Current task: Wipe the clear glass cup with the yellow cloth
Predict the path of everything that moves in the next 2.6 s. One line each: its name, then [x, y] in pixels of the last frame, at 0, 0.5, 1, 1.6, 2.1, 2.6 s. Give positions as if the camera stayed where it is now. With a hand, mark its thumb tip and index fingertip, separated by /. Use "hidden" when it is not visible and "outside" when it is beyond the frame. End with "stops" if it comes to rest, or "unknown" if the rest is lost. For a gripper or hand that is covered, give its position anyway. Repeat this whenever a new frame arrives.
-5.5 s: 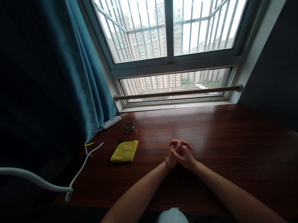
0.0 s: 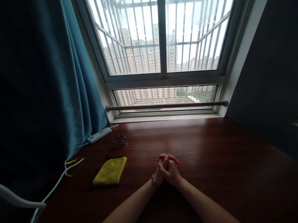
left hand: [169, 155]/[177, 162] [168, 156]/[176, 163] [172, 160]/[179, 162] [169, 160]/[177, 167] stops

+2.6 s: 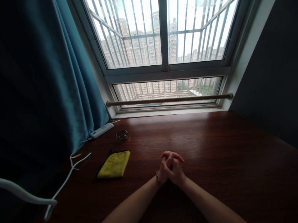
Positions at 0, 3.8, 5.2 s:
left hand: [174, 154]/[182, 161] [174, 158]/[173, 146] [184, 165]/[191, 172]
right hand: [164, 163]/[163, 156] [183, 170]/[180, 148] [173, 177]/[167, 163]

